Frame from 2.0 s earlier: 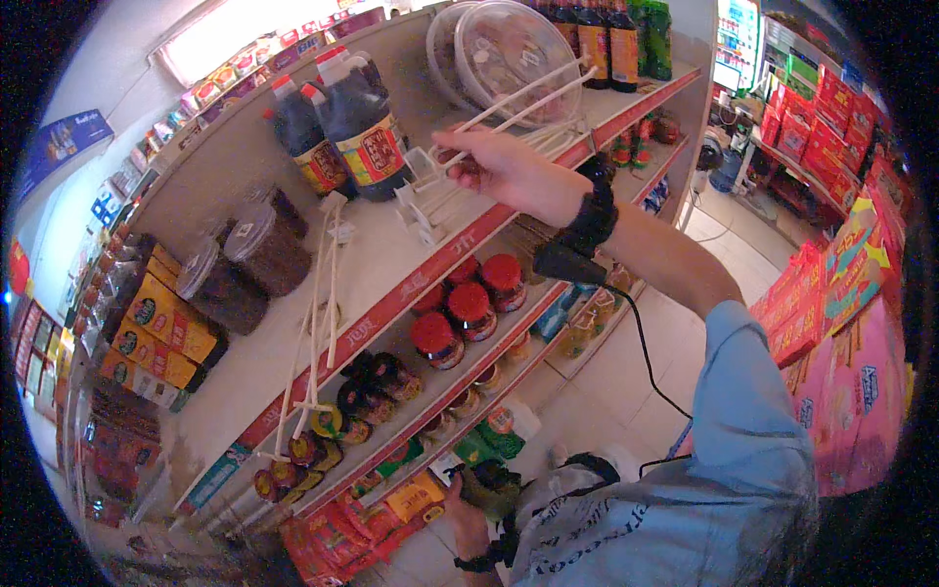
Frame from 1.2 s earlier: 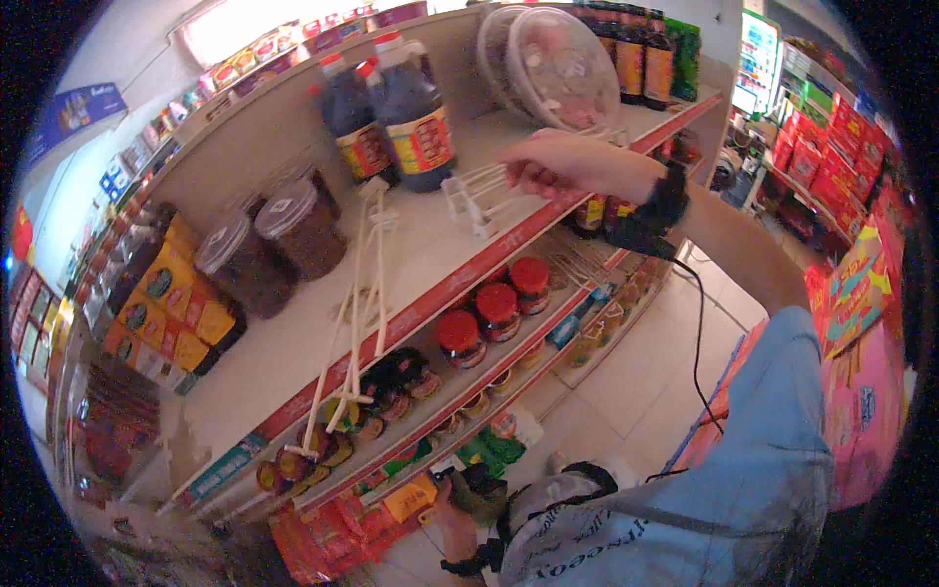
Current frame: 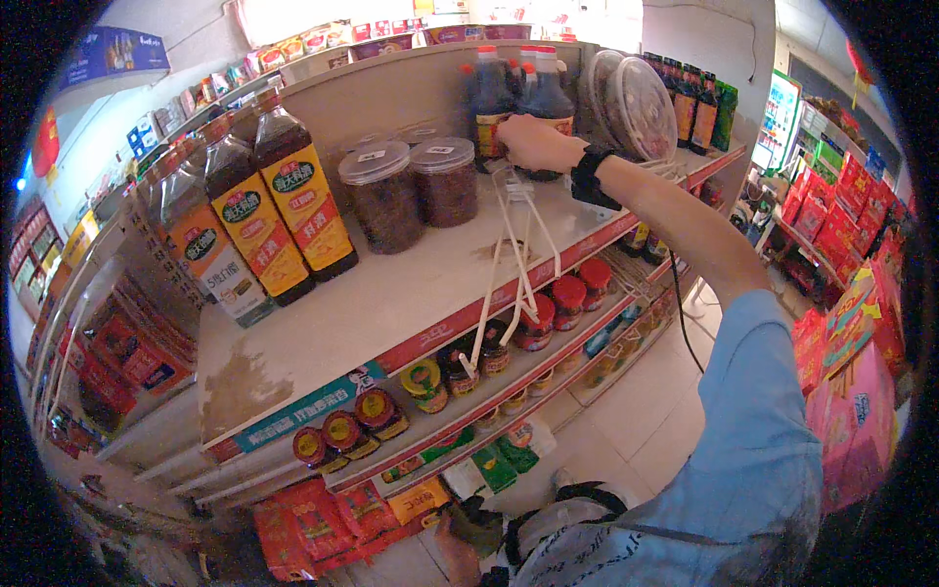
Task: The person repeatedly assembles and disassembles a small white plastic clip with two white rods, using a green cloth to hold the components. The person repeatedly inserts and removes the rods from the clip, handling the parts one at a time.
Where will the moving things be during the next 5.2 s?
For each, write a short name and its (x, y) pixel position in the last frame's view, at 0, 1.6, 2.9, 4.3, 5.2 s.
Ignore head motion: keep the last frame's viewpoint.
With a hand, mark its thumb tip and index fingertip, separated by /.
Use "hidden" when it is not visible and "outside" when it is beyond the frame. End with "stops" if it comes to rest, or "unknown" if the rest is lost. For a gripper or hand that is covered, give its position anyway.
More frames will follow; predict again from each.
green and black cloth: (472, 525) (531, 471) (585, 422) (559, 425) (554, 414)
white two-rod display hook: (528, 227) (737, 315) (679, 391) (628, 439) (617, 420)
left hand: (443, 510)/(454, 501) (493, 465)/(515, 450) (572, 435)/(567, 413) (603, 416)/(591, 401) (596, 401)/(569, 394)
right hand: (506, 158)/(513, 144) (815, 229)/(815, 222) (689, 364)/(688, 361) (630, 420)/(637, 399) (652, 345)/(670, 368)

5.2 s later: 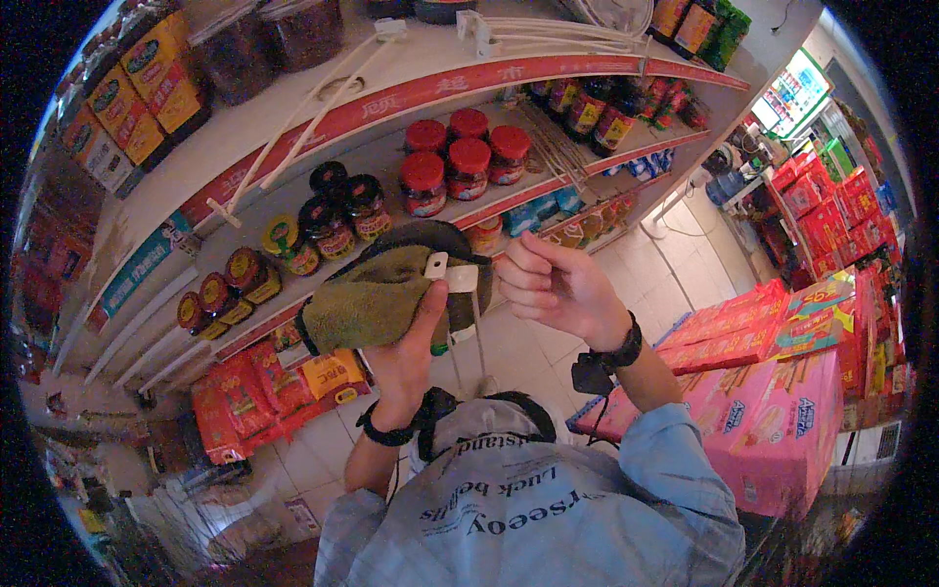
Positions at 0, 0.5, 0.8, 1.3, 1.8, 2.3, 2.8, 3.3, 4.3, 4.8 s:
green and black cloth: (384, 291) (387, 305) (388, 309) (389, 310) (388, 315) (383, 312) (384, 311) (424, 327) (376, 321) (381, 319)
white two-rod display hook: (464, 316) (467, 307) (469, 312) (464, 296) (462, 301) (453, 299) (452, 285) (494, 245) (511, 274) (510, 262)
left hand: (439, 285)/(412, 269) (453, 304)/(428, 281) (451, 310)/(433, 290) (442, 318)/(435, 297) (438, 321)/(431, 300) (422, 322)/(419, 299) (421, 320)/(413, 294) (435, 345)/(433, 319) (408, 349)/(400, 320) (408, 345)/(399, 319)
right hand: (530, 228)/(553, 267) (474, 308)/(485, 274) (468, 313)/(479, 277) (474, 299)/(484, 264) (461, 309)/(470, 272) (456, 304)/(461, 269) (453, 294)/(460, 259) (496, 250)/(499, 220) (521, 256)/(521, 224) (533, 255)/(530, 219)

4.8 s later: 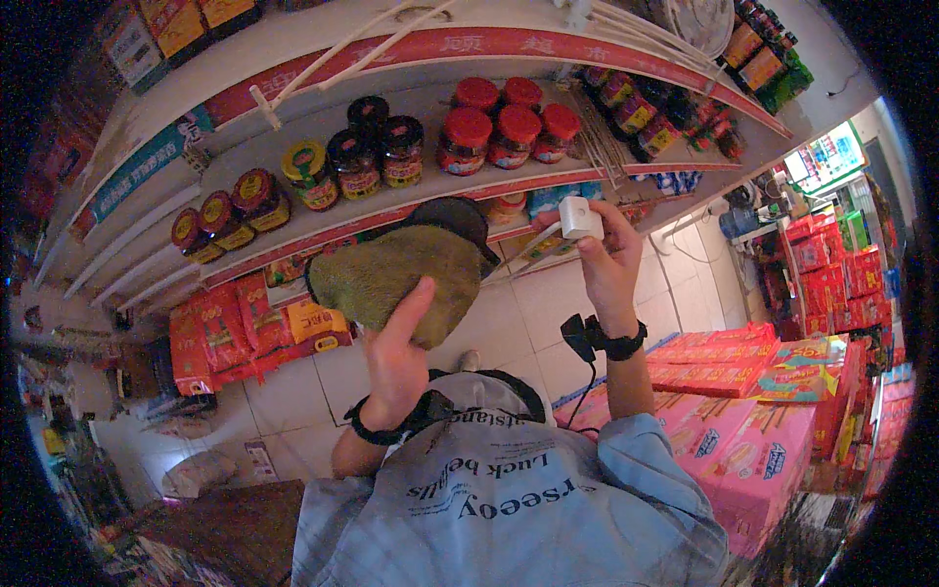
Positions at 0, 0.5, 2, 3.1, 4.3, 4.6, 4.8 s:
green and black cloth: (403, 269) (400, 256) (461, 283) (466, 307) hidden hidden hidden
white two-rod display hook: (550, 239) (536, 255) hidden (512, 216) (512, 283) stops
left hand: (427, 303)/(424, 273) (434, 286)/(428, 254) (445, 270)/(471, 241) (434, 291)/(459, 264) unknown
right hand: (577, 238)/(578, 201) (546, 266)/(555, 226) (512, 285)/(513, 246) (515, 244)/(533, 211) (519, 311)/(527, 256) (510, 328)/(523, 274) (508, 323)/(521, 274)

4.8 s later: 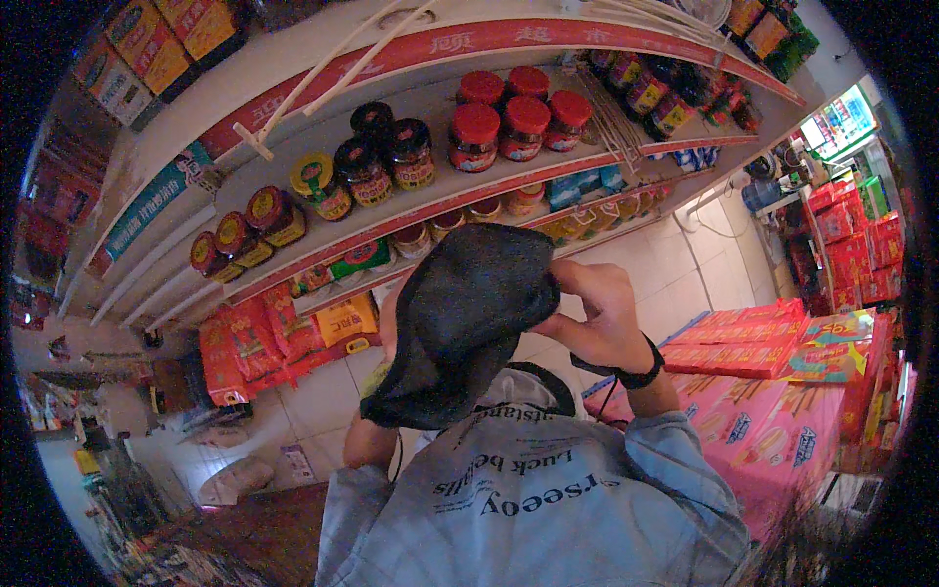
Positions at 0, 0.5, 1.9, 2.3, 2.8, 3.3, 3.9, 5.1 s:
green and black cloth: hidden (424, 282) (453, 319) (444, 346) (440, 348) (443, 340) (376, 310) (390, 308)
white two-rod display hook: (534, 281) (539, 276) (499, 286) (496, 312) (514, 343) (506, 339) (526, 296) (497, 330)
right hand: (528, 326)/(537, 275) (595, 234)/(593, 198) (628, 190)/(564, 195) (609, 232)/(563, 236) (545, 299)/(547, 308) (535, 303)/(541, 305) (644, 278)/(623, 285) (616, 362)/(607, 348)

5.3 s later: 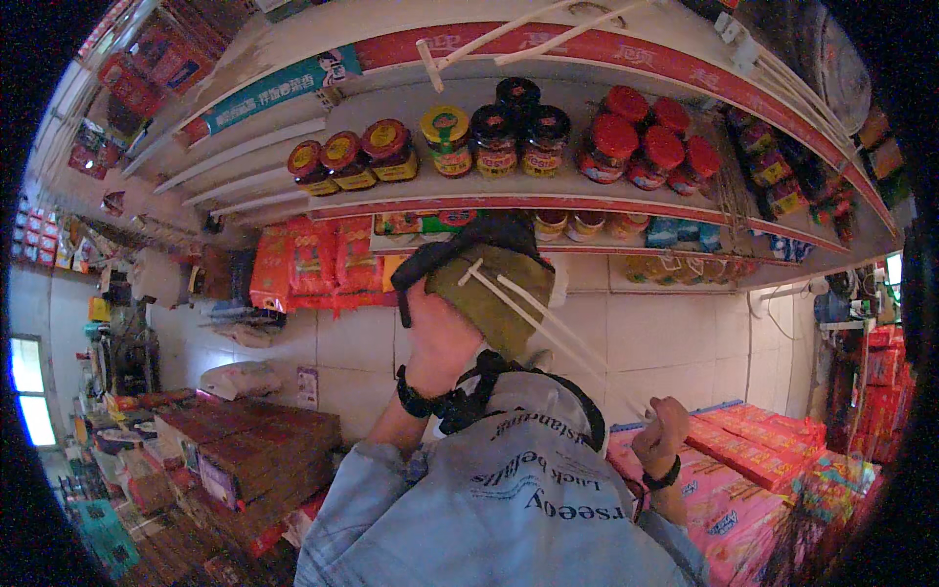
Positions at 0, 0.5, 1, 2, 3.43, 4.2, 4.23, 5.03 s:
green and black cloth: (481, 282) (470, 276) (485, 287) (486, 283) (470, 291) (498, 290) (499, 289) (490, 279)
white two-rod display hook: (558, 338) (560, 365) (557, 354) (560, 377) (585, 327) (561, 345) (561, 343) (560, 325)
left hand: (428, 268)/(469, 246) (438, 285)/(461, 249) (472, 289)/(487, 262) (425, 298)/(451, 261) (410, 283)/(465, 254) (428, 271)/(473, 245) (430, 270)/(473, 245) (452, 308)/(463, 287)
right hand: (637, 420)/(650, 401) (653, 431)/(655, 420) (662, 422)/(663, 422) (667, 452)/(670, 430) (661, 376)/(647, 385) (660, 425)/(654, 408) (659, 424)/(653, 407) (639, 410)/(662, 393)

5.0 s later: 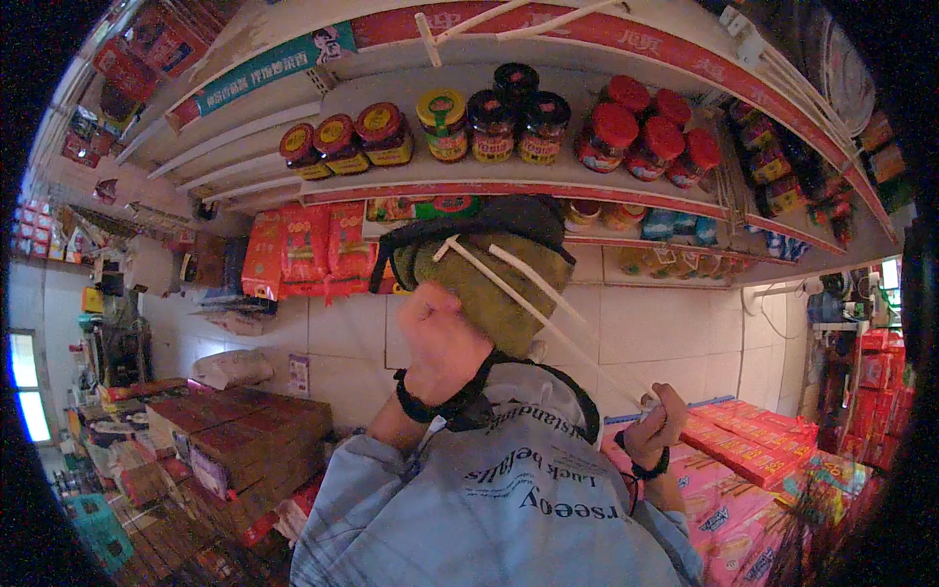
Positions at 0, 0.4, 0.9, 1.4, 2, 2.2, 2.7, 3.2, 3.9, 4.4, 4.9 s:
green and black cloth: (484, 267) (485, 268) (488, 277) (487, 287) (482, 278) (495, 276) (453, 260) (509, 293) (441, 257) (524, 297) (527, 289)
white two-rod display hook: (555, 316) (561, 307) (558, 311) (546, 323) (527, 316) (525, 302) (515, 304) (486, 234) (519, 298) (498, 226) (501, 219)
left hand: (445, 296)/(456, 275) (438, 293)/(474, 259) (466, 338)/(475, 279) (477, 328)/(472, 319) (448, 276)/(460, 259) (472, 277)/(481, 267) (414, 258)/(422, 260) (485, 287)/(494, 279) (394, 236)/(410, 201) (511, 304)/(530, 274) (510, 279)/(524, 263)
right hand: (633, 404)/(657, 387) (667, 391)/(665, 373) (674, 377)/(665, 365) (646, 393)/(644, 393) (621, 398)/(623, 376) (623, 396)/(624, 379) (617, 377)/(614, 351) (583, 324)/(577, 302) (642, 368)/(617, 355) (622, 326)/(611, 302) (586, 329)/(603, 321)

